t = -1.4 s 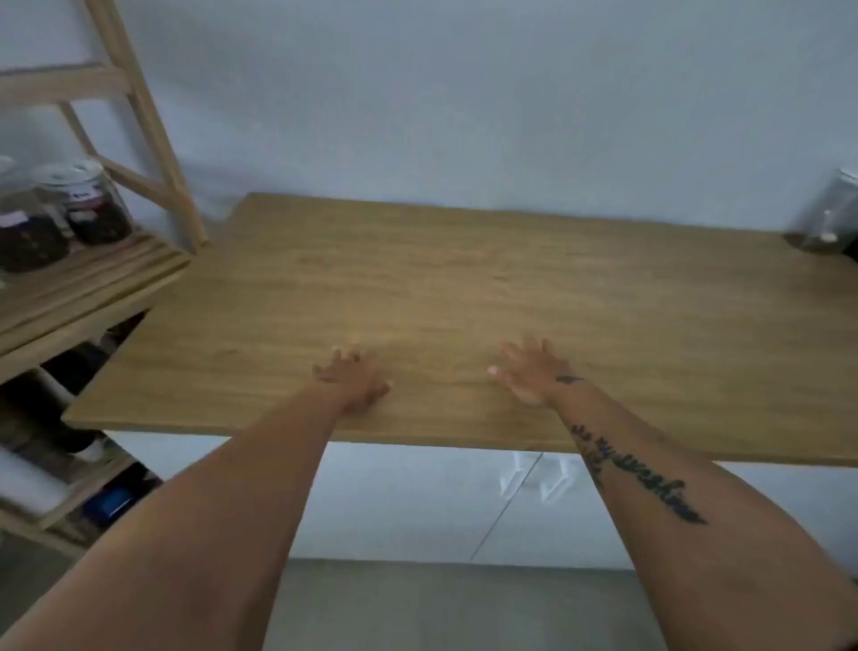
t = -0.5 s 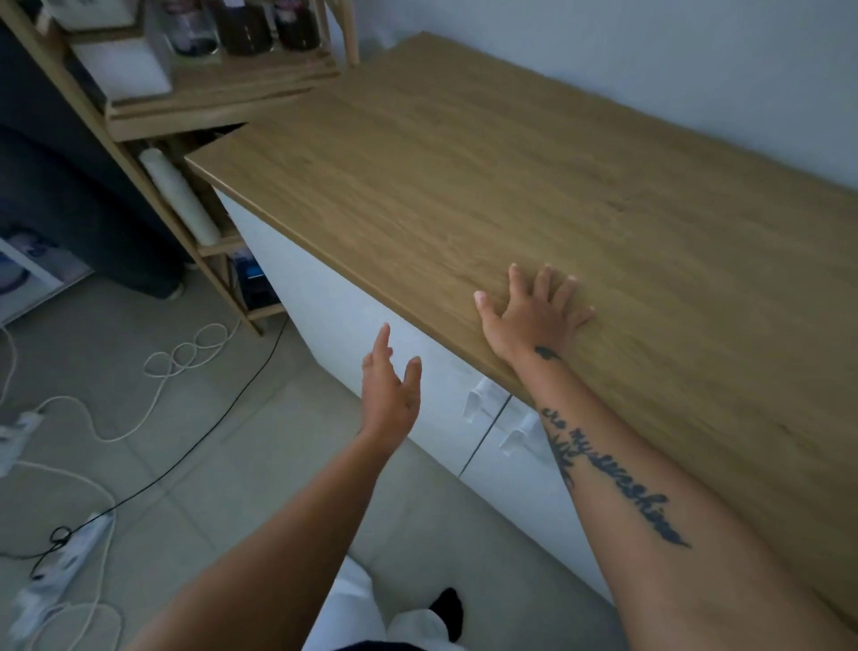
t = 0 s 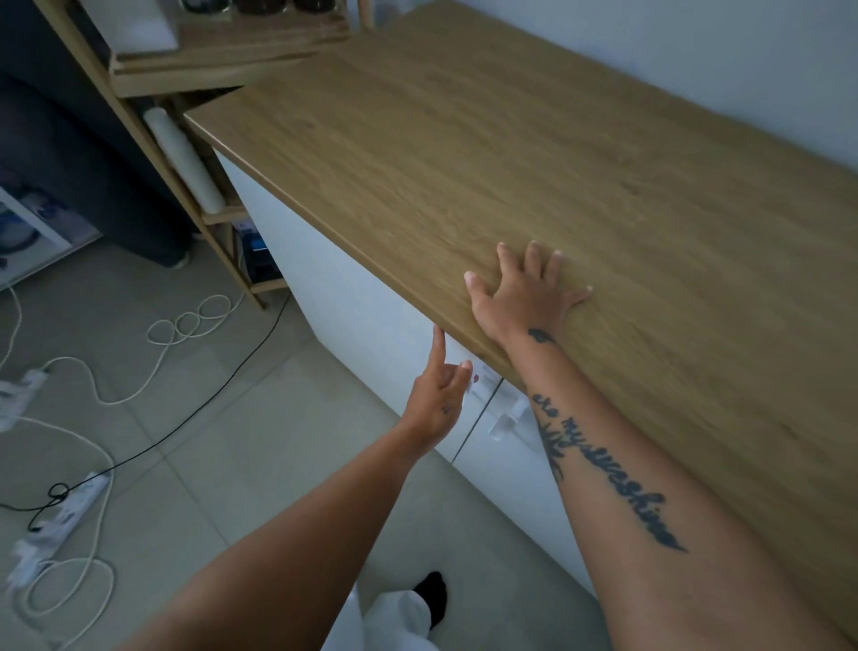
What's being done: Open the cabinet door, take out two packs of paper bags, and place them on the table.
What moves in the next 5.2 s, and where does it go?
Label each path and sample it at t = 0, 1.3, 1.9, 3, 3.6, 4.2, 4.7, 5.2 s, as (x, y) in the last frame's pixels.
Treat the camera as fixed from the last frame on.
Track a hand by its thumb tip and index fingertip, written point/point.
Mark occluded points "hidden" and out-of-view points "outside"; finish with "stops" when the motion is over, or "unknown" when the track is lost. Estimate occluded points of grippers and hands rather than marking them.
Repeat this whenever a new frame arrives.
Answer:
white cabinet door: (351, 322) (289, 374) (227, 368) (164, 357) (227, 303) stops
left hand: (470, 355)/(432, 319) (213, 478)/(198, 423) (70, 403)/(11, 382) outside (142, 330)/(150, 295) (286, 322)/(298, 293) (346, 325)/(362, 299) (413, 291)/(427, 272)
right hand: (473, 271)/(505, 241) (372, 291)/(400, 252) (320, 278)/(363, 235) (274, 257)/(337, 217) (284, 338)/(334, 309) (378, 353)/(419, 334) (419, 355)/(453, 338) (479, 319)/(505, 316)

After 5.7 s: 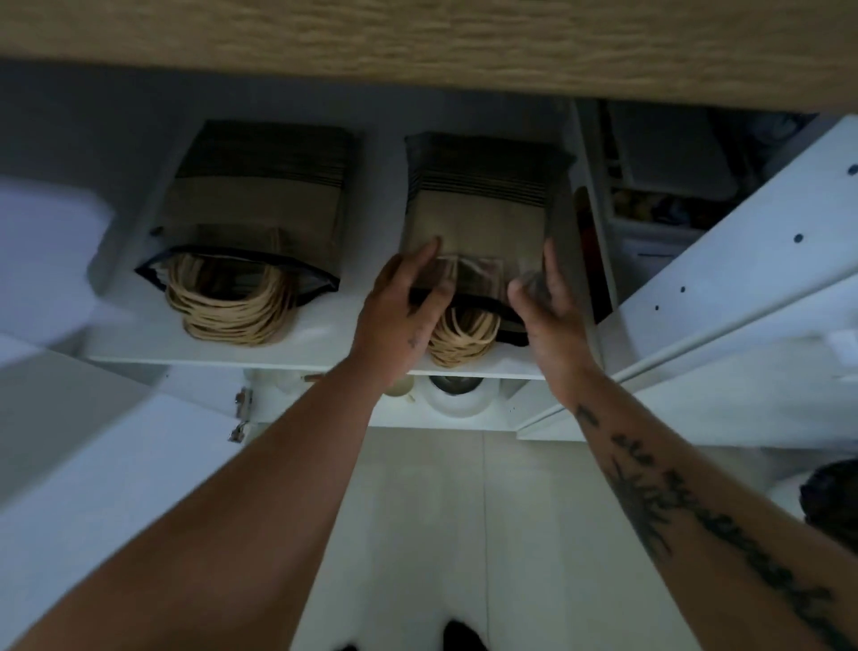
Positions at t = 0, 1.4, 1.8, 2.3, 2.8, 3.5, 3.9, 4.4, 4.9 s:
thick striped pack of paper bags: (476, 242) (474, 363) (464, 432) outside hidden hidden hidden outside outside
left hand: (457, 278)/(442, 234) (423, 388)/(393, 308) (417, 481)/(400, 371) unknown
right hand: (504, 283)/(543, 236) (476, 450)/(558, 350) (508, 523)/(528, 431) unknown

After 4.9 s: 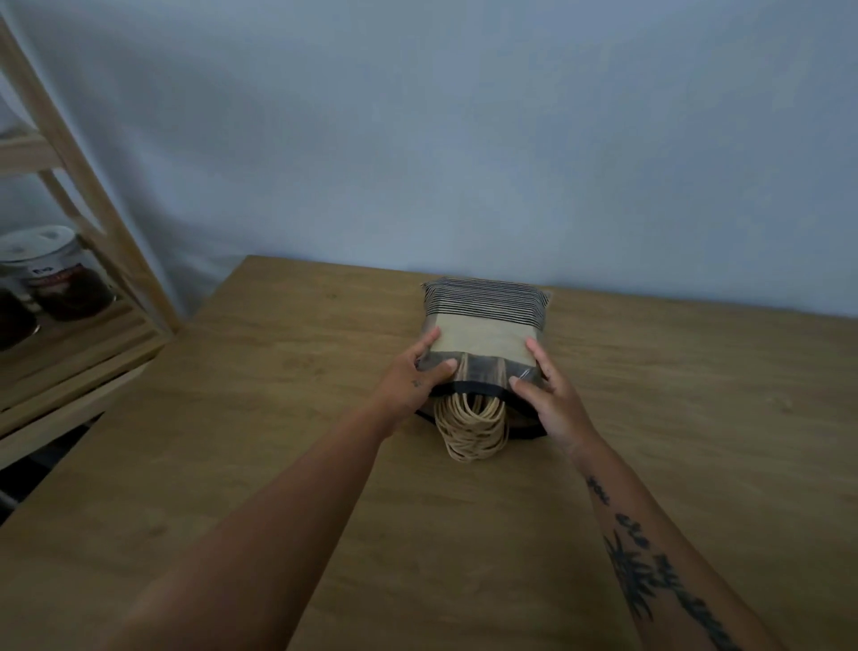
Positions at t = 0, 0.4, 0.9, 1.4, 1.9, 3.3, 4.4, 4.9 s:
wide striped pack of paper bags: (270, 610) (270, 610) (270, 610) (270, 610) (270, 610) outside outside outside
left hand: (457, 360)/(440, 322) (404, 421)/(377, 376) (170, 647)/(183, 563) outside outside outside outside outside
right hand: (507, 380)/(522, 337) (524, 425)/(557, 379) outside/(434, 596) outside outside outside outside outside

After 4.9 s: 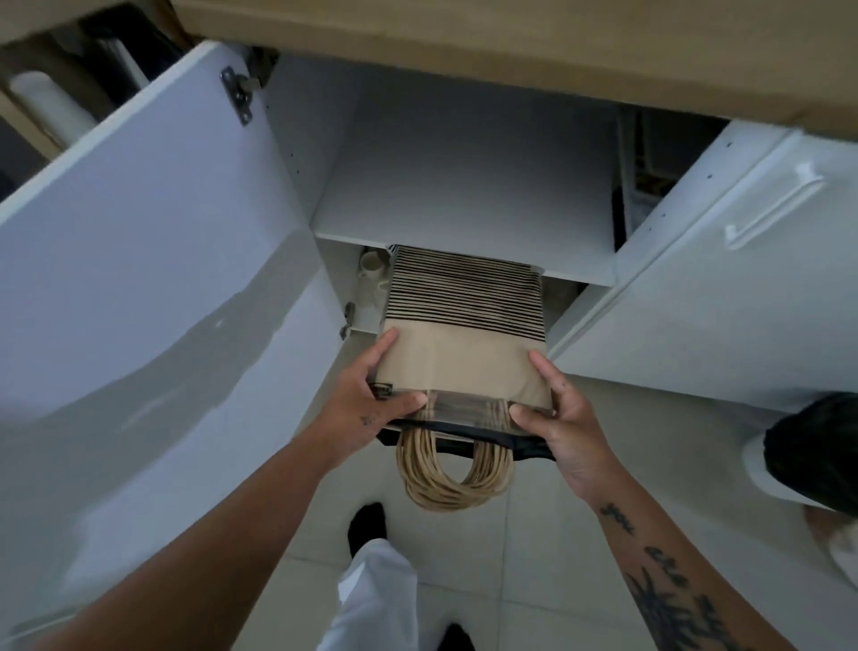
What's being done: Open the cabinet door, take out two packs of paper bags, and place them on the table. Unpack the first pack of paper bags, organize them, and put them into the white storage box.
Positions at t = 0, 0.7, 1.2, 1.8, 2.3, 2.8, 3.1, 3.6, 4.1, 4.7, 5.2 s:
wide striped pack of paper bags: (463, 352) (708, 401) outside outside outside outside outside outside outside outside outside
left hand: (427, 399)/(400, 326) (603, 530)/(484, 320) outside outside outside outside outside outside outside outside outside
right hand: (505, 414)/(529, 348) (800, 525)/(822, 348) (654, 53)/outside outside outside outside outside outside outside outside outside

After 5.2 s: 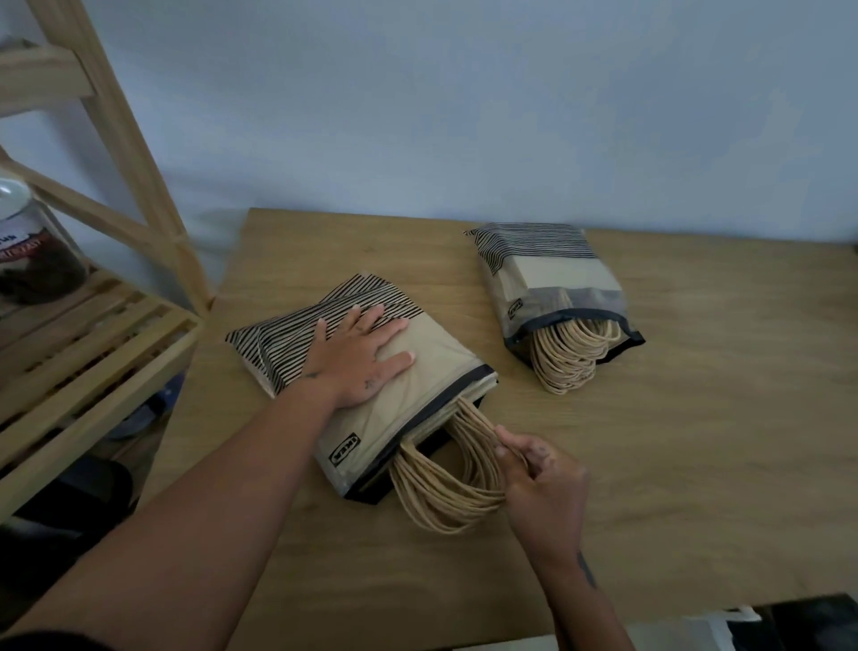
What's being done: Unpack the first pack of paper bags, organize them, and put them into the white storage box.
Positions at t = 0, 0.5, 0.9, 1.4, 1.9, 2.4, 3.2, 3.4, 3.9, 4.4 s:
wide striped pack of paper bags: (369, 378) (370, 373) (373, 366) (360, 336) (374, 317) (371, 315) (362, 289) (365, 301) stops
stack of brown paper bags: (426, 427) (432, 438) (420, 443) (394, 418) (398, 414) (394, 433) (373, 428) (374, 429) (380, 442) (347, 501)
left hand: (411, 352)/(407, 313) (409, 352)/(408, 313) (421, 358)/(413, 318) (412, 351)/(405, 316) (410, 335)/(409, 304) (395, 358)/(383, 322) (363, 370)/(353, 324) (345, 395)/(302, 338) (347, 444)/(298, 385) (302, 523)/(232, 449)
right hand: (496, 447)/(492, 427) (528, 489)/(531, 470) (489, 393)/(487, 368) (456, 379)/(462, 361) (475, 411)/(480, 392) (453, 439)/(465, 410) (434, 455)/(456, 410) (429, 447)/(451, 392) (428, 476)/(455, 406) (402, 549)/(437, 438)

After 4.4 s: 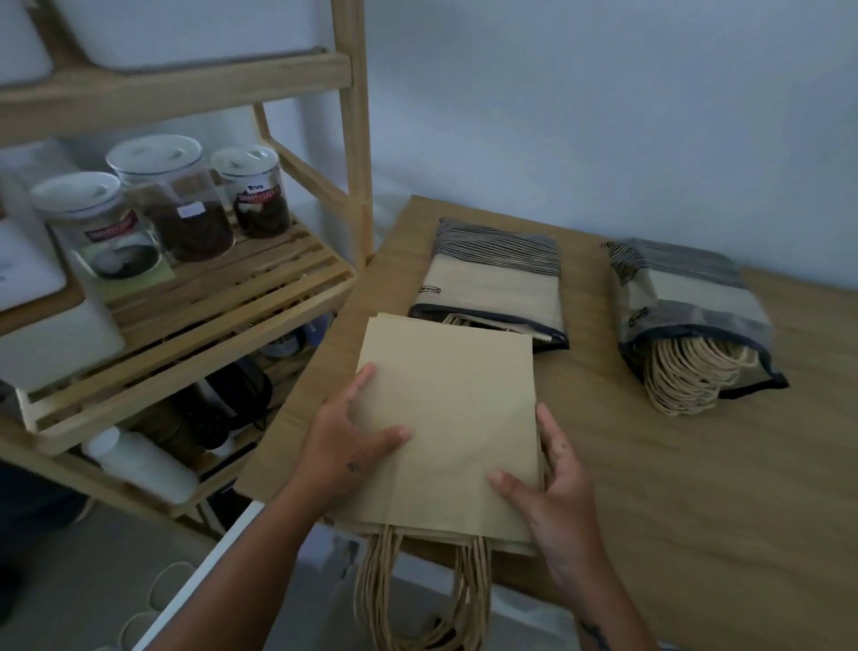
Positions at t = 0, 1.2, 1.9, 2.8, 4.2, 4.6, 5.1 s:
stack of brown paper bags: (445, 423) (373, 364) (347, 359) (342, 353) (340, 355) (343, 358) (351, 359)
left hand: (408, 424)/(372, 354) (389, 391)/(371, 313) (356, 296)/(340, 271) (349, 288)/(340, 259) (334, 286)/(330, 260) stops
right hand: (481, 476)/(533, 402) (404, 340)/(401, 310) (358, 361)/(345, 312) (336, 339)/(359, 317) (334, 343)/(353, 319) (334, 354)/(354, 316) (351, 355)/(355, 321)

